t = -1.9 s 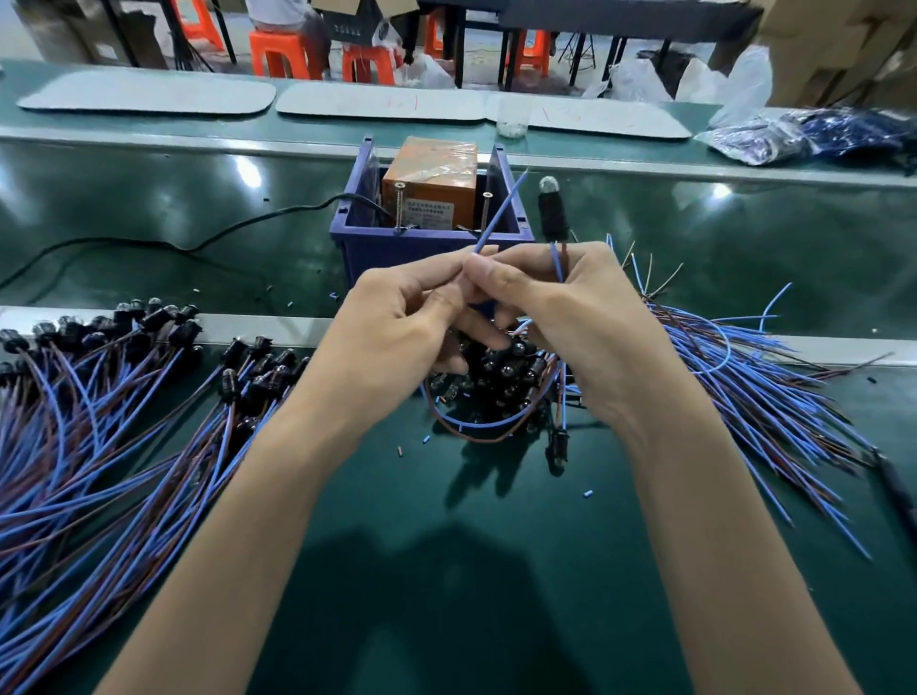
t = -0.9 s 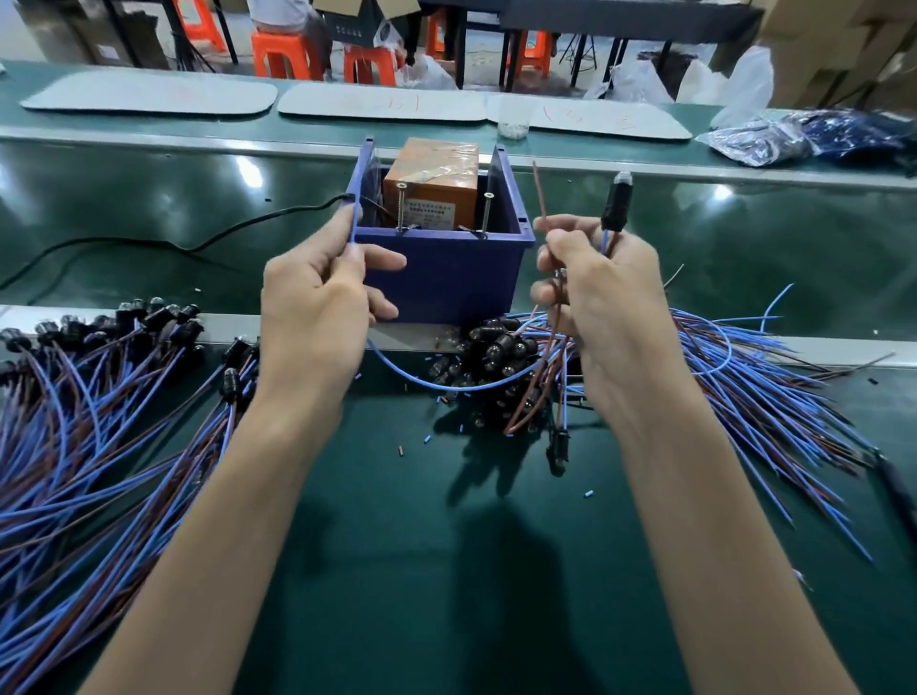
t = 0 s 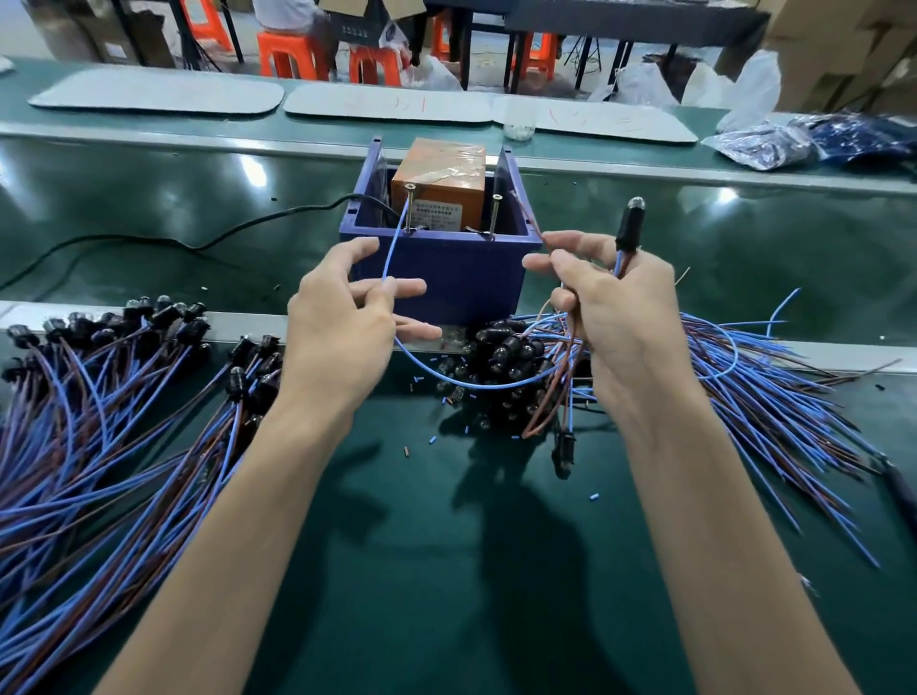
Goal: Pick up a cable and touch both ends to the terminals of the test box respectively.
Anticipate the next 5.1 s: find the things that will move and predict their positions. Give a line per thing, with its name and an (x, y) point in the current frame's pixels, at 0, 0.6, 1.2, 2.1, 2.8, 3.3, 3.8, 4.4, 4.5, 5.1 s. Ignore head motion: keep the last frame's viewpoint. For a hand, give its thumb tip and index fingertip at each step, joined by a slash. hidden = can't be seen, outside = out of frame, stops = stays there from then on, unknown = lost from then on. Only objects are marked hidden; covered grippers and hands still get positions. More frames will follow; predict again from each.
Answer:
blue and brown cable with bulb: (516, 384) (514, 395) (512, 392) (514, 394) (513, 395) (600, 243) (703, 196) hidden hidden hidden
blue and brown cable with bulb: hidden hidden hidden hidden hidden hidden (257, 437) (308, 412) (343, 395) (452, 265)
left hand: (382, 277)/(378, 232) (389, 280)/(397, 245) (382, 280)/(404, 252) (394, 282)/(424, 255) (394, 283)/(424, 254) (305, 335)/(313, 338) (329, 400)/(315, 373) (437, 324)/(419, 305) (482, 315)/(457, 282) (466, 387)/(487, 303)
right hand: (557, 258)/(542, 240) (534, 288)/(518, 250) (533, 296)/(501, 253) (535, 290)/(513, 252) (550, 286)/(535, 257) (708, 183)/(645, 198) (666, 221)/(656, 178) (512, 305)/(488, 267) (455, 336)/(438, 292) (506, 228)/(492, 234)

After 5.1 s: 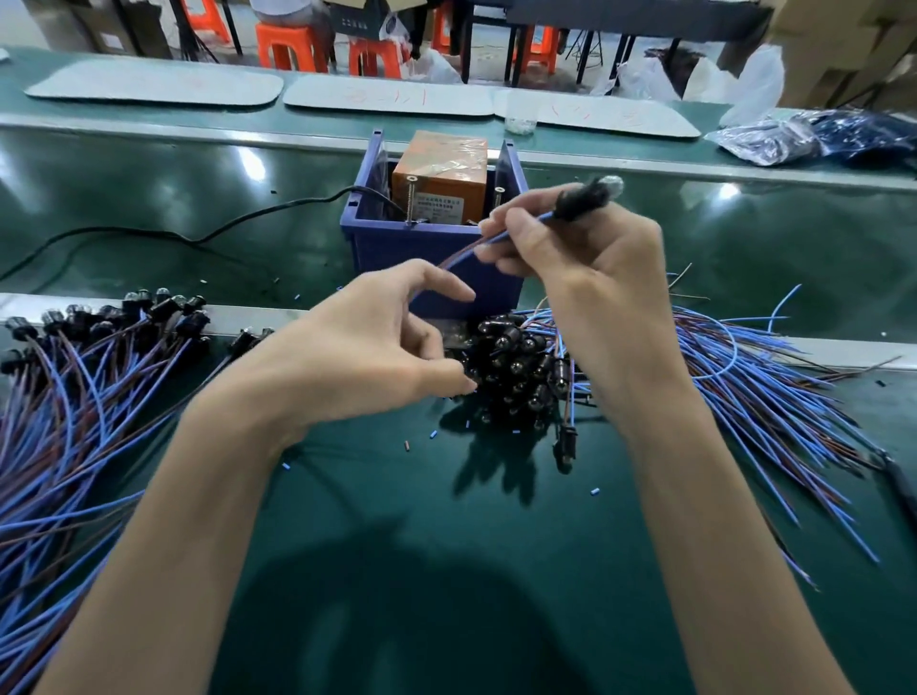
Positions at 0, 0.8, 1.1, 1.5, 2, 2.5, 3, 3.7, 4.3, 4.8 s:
blue and brown cable with bulb: (456, 258) (508, 331) (531, 416) (522, 451) (522, 412) (519, 404) (520, 407) (514, 380) (514, 393) (513, 396)
left hand: (469, 381)/(490, 297) (292, 146)/(357, 182) (525, 307)/(502, 290) (533, 331)/(504, 279) (411, 223)/(414, 260) (377, 294)/(410, 234) (416, 250)/(411, 256) (388, 261)/(395, 241) (401, 266)/(414, 246) (402, 268)/(421, 246)
right hand: (510, 220)/(497, 226) (742, 143)/(723, 166) (514, 216)/(499, 252) (462, 281)/(459, 286) (560, 214)/(566, 220) (568, 248)/(561, 213) (554, 252)/(546, 223) (561, 268)/(544, 236) (538, 274)/(515, 242) (539, 275)/(511, 243)

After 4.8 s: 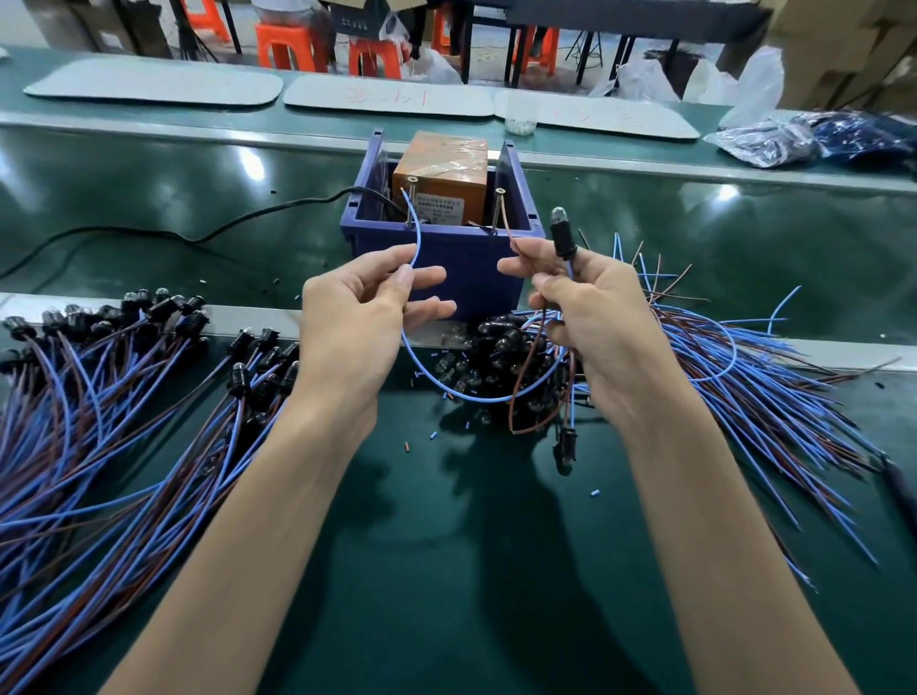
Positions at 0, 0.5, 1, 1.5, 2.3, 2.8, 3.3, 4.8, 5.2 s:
blue and brown cable with bulb: (513, 397) (518, 398) (522, 404) (522, 403) (513, 433) (604, 340) (700, 240) hidden hidden
blue and brown cable with bulb: hidden hidden hidden hidden hidden (259, 443) (261, 440) (480, 269) (488, 273)
left hand: (402, 268)/(421, 246) (409, 272)/(434, 252) (422, 275)/(440, 254) (423, 274)/(438, 252) (433, 316)/(462, 310) (334, 383)/(318, 352) (331, 379)/(320, 358) (494, 191)/(507, 213) (327, 214)/(299, 192)
right hand: (539, 276)/(511, 244) (541, 274)/(511, 244) (528, 272)/(519, 266) (530, 274)/(515, 263) (548, 212)/(490, 271) unknown

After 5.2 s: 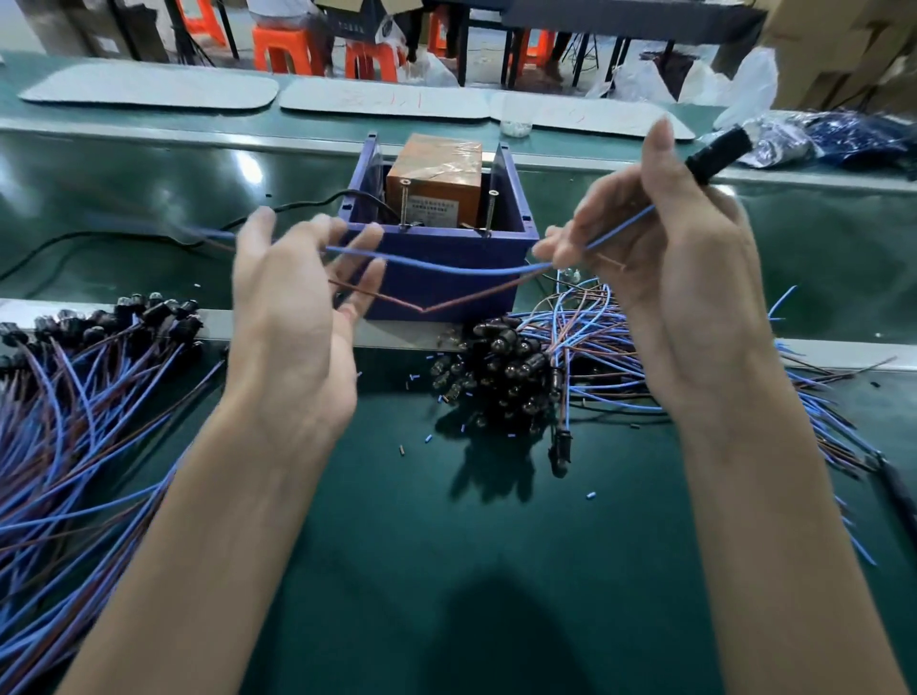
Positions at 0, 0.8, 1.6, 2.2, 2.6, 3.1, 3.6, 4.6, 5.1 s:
blue and brown cable with bulb: (480, 275) (507, 406) (522, 394) (516, 379) (521, 361) (520, 358) (520, 358) (518, 385) (517, 386)
left hand: (318, 217)/(290, 196) (455, 278)/(420, 273) (398, 289)/(391, 181) (375, 263)/(396, 199) (372, 235)/(368, 177) (358, 246)/(366, 215) (342, 253)/(352, 220) (374, 276)/(396, 236) (375, 278)/(406, 243)
right hand: (642, 136)/(574, 226) (487, 252)/(470, 270) (545, 215)/(516, 228) (560, 242)/(538, 221) (573, 231)/(558, 188) (571, 241)/(553, 224) (572, 258)/(559, 224) (543, 270)/(521, 251) (540, 267)/(518, 253)

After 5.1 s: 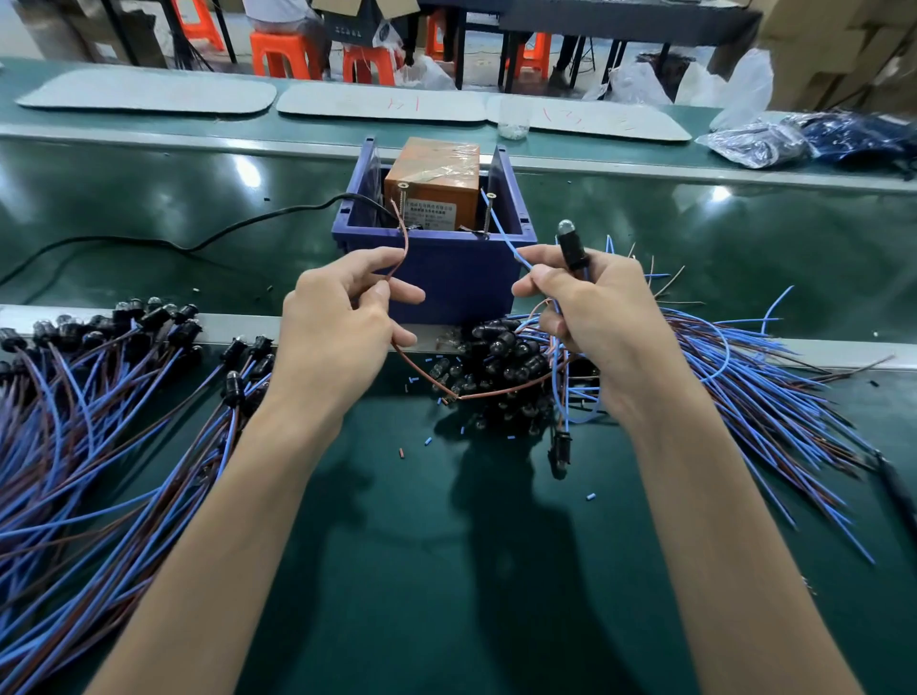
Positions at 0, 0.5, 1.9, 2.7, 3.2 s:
left hand: (373, 282)/(404, 246) (379, 285)/(415, 251) (396, 295)/(436, 275) (364, 284)/(388, 259) (332, 262)/(356, 241)
right hand: (538, 269)/(516, 255) (540, 273)/(513, 259) (529, 272)/(501, 264) (528, 271)/(497, 269) (529, 272)/(496, 270)

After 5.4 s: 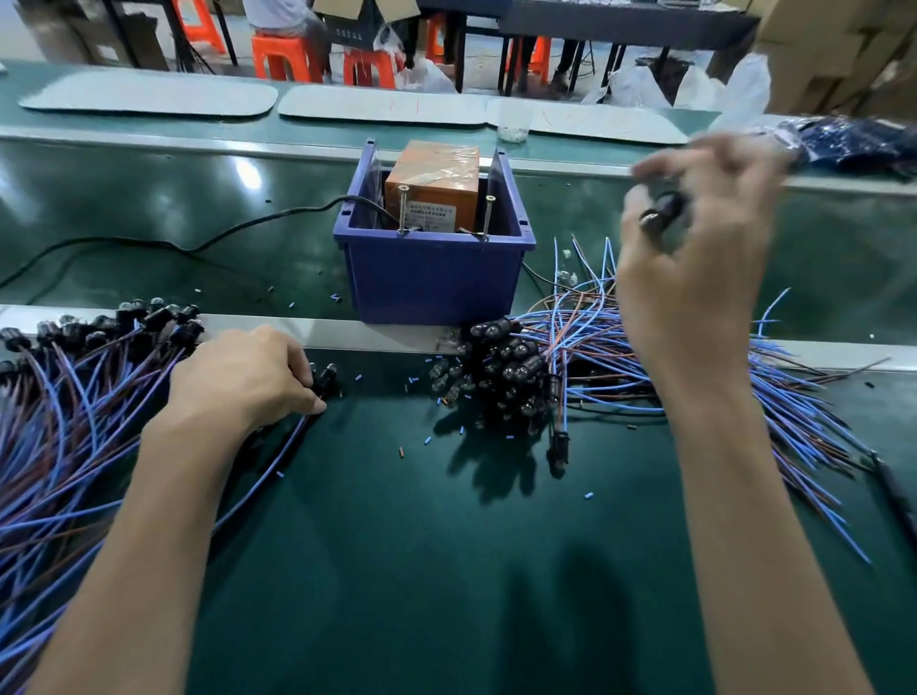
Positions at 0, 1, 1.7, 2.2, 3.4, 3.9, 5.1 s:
blue and brown cable with bulb: (266, 473) (302, 442) (463, 315) (480, 347) (512, 428) (509, 425) (507, 395)
left hand: (325, 406)/(302, 389) (402, 332)/(412, 326) (535, 329)/(414, 224) (302, 250)/(268, 190) (480, 281)/(521, 309) (435, 267)/(457, 254) (378, 282)/(386, 256)
right hand: (632, 197)/(636, 162) (491, 283)/(480, 266) (542, 209)/(525, 233) (612, 179)/(578, 220) (474, 283)/(480, 276) (535, 240)/(536, 247) (539, 279)/(520, 244)

